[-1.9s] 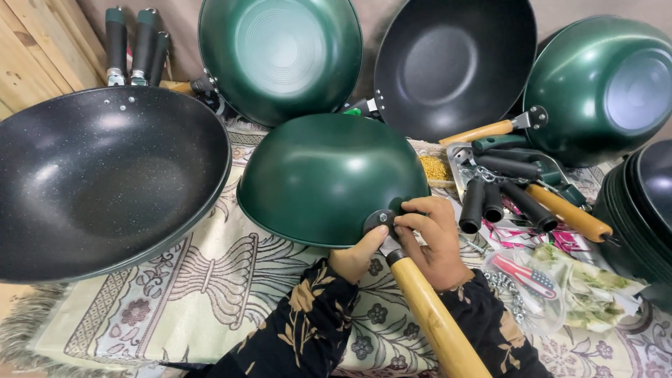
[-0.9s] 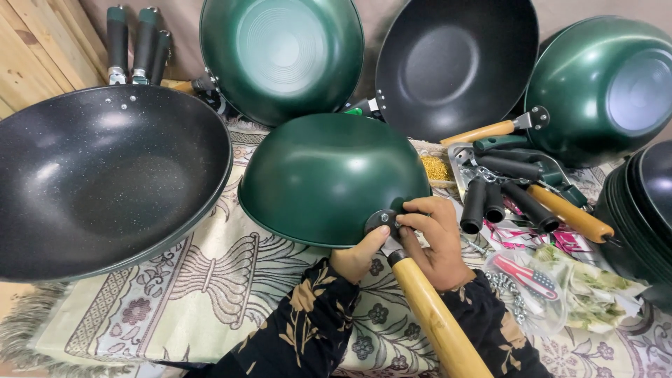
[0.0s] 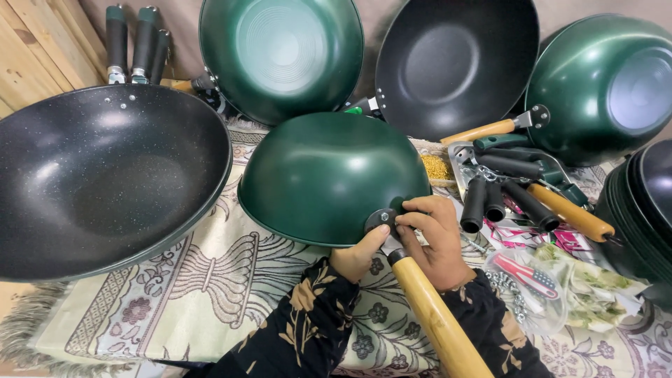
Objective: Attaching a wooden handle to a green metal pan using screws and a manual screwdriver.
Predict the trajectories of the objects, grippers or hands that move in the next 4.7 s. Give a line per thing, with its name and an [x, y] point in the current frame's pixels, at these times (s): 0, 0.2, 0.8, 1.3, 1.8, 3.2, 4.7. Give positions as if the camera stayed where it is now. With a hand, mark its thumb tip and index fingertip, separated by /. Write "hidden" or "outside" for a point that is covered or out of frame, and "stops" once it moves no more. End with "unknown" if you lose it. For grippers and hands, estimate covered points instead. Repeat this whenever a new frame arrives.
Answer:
wooden handle with metal bracket: [429, 306] [430, 305] [429, 305] [428, 304] [429, 303] [430, 303] [448, 301]
left hand: [391, 232]/[382, 214] [392, 232]/[382, 215] [393, 230]/[383, 216] [393, 236]/[382, 217] [392, 231]/[384, 216] [379, 223]/[375, 208] [364, 230]/[379, 222]

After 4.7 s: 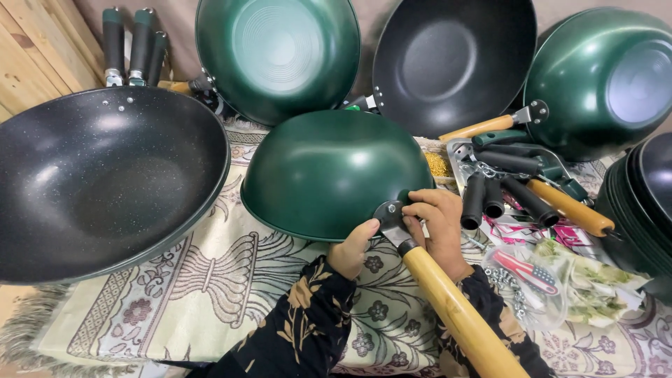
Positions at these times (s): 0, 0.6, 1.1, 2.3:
left hand: [364, 229]/[378, 221] [367, 225]/[379, 223] [367, 232]/[379, 223] [368, 228]/[365, 216]

